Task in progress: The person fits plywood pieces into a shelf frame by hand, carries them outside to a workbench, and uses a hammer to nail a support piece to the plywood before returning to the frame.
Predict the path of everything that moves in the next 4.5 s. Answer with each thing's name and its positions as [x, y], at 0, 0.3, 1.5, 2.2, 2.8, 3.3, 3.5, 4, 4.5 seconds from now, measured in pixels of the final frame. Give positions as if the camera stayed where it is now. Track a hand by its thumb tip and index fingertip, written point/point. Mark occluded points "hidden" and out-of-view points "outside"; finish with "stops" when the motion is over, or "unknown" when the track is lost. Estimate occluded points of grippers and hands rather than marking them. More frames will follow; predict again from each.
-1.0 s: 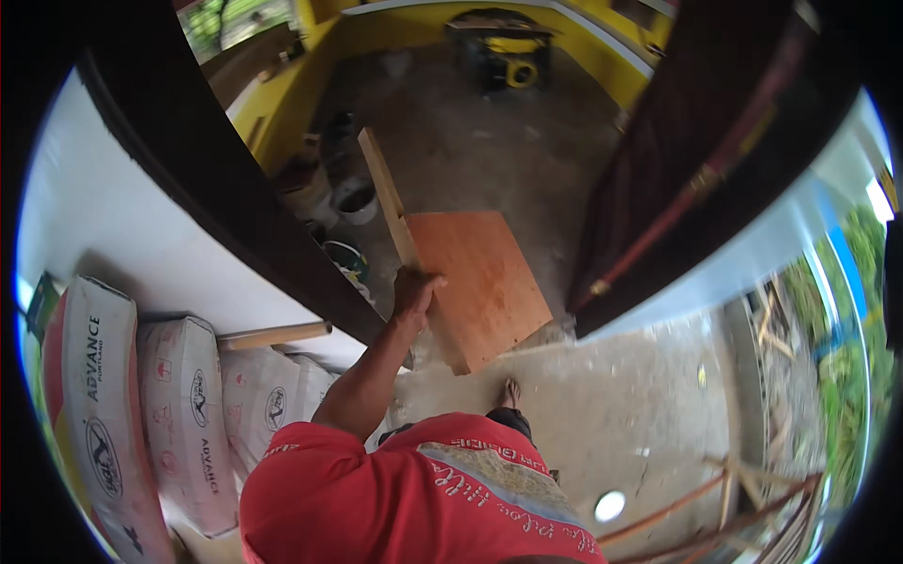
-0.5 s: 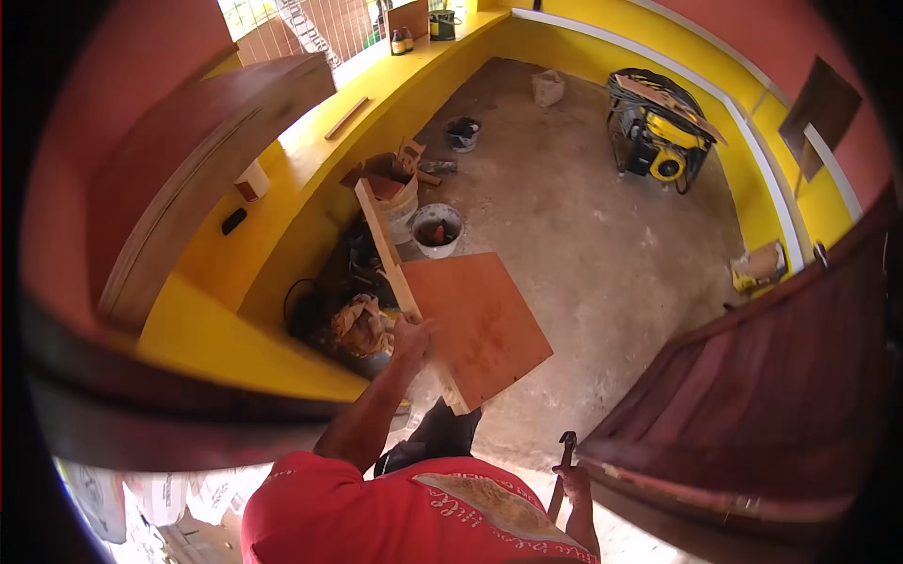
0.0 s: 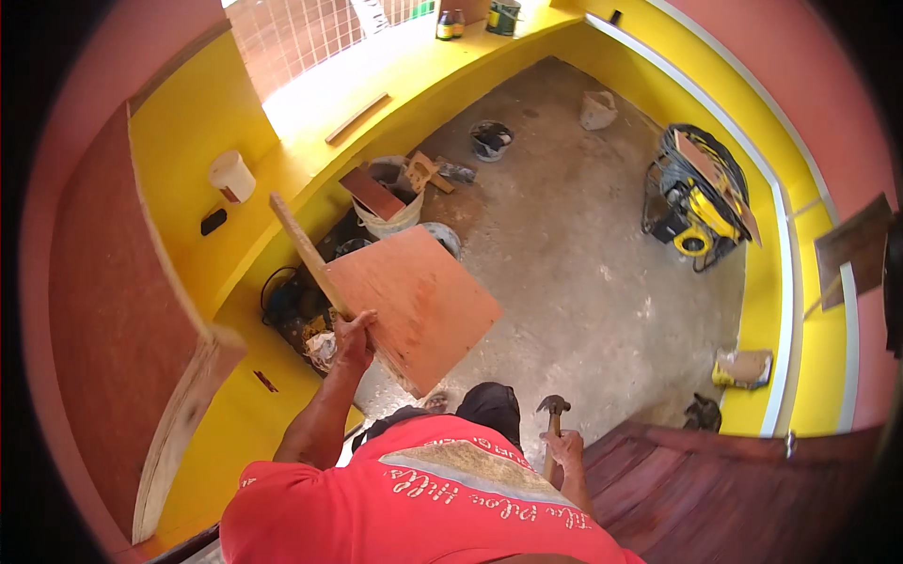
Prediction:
plywood panel with attached wooden strip: [409, 306] [390, 280] [388, 190] [369, 103] [267, 18] [201, 53] [191, 56] [184, 64] [179, 68]
claw hammer with wooden handle: [553, 434] [579, 333] [387, 83] [386, 70] [392, 39] stops
left hand: [373, 314]/[362, 305] [355, 311]/[353, 302] [424, 205]/[401, 222] [439, 105]/[395, 130] [322, 58]/[260, 66] [215, 71]/[178, 97] [198, 62]/[173, 84] [200, 69]/[181, 99] [207, 76]/[191, 94]
right hand: [544, 435]/[554, 445] [568, 338]/[582, 342] [394, 88]/[397, 82] [378, 85]/[377, 82] [311, 20]/[316, 31] [230, 20]/[242, 37] [221, 40]/[224, 61] [195, 47]/[214, 54] [197, 43]/[206, 57]

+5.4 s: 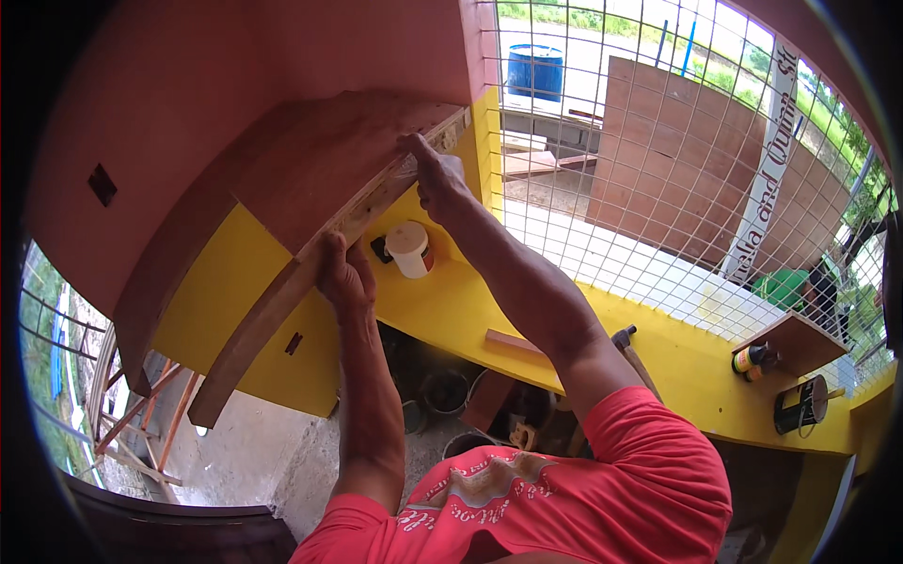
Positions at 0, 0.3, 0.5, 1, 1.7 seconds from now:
plywood panel with attached wooden strip: [346, 166] [336, 174] [297, 200] [409, 291] [468, 276]
left hand: [335, 232]/[319, 210] [316, 254]/[300, 224] [181, 338]/[176, 275] [264, 312]/[281, 259] [302, 266]/[330, 234]
right hand: [403, 141]/[413, 166] [405, 152]/[410, 178] [481, 228]/[436, 248] [538, 305]/[511, 289] [544, 364]/[546, 332]

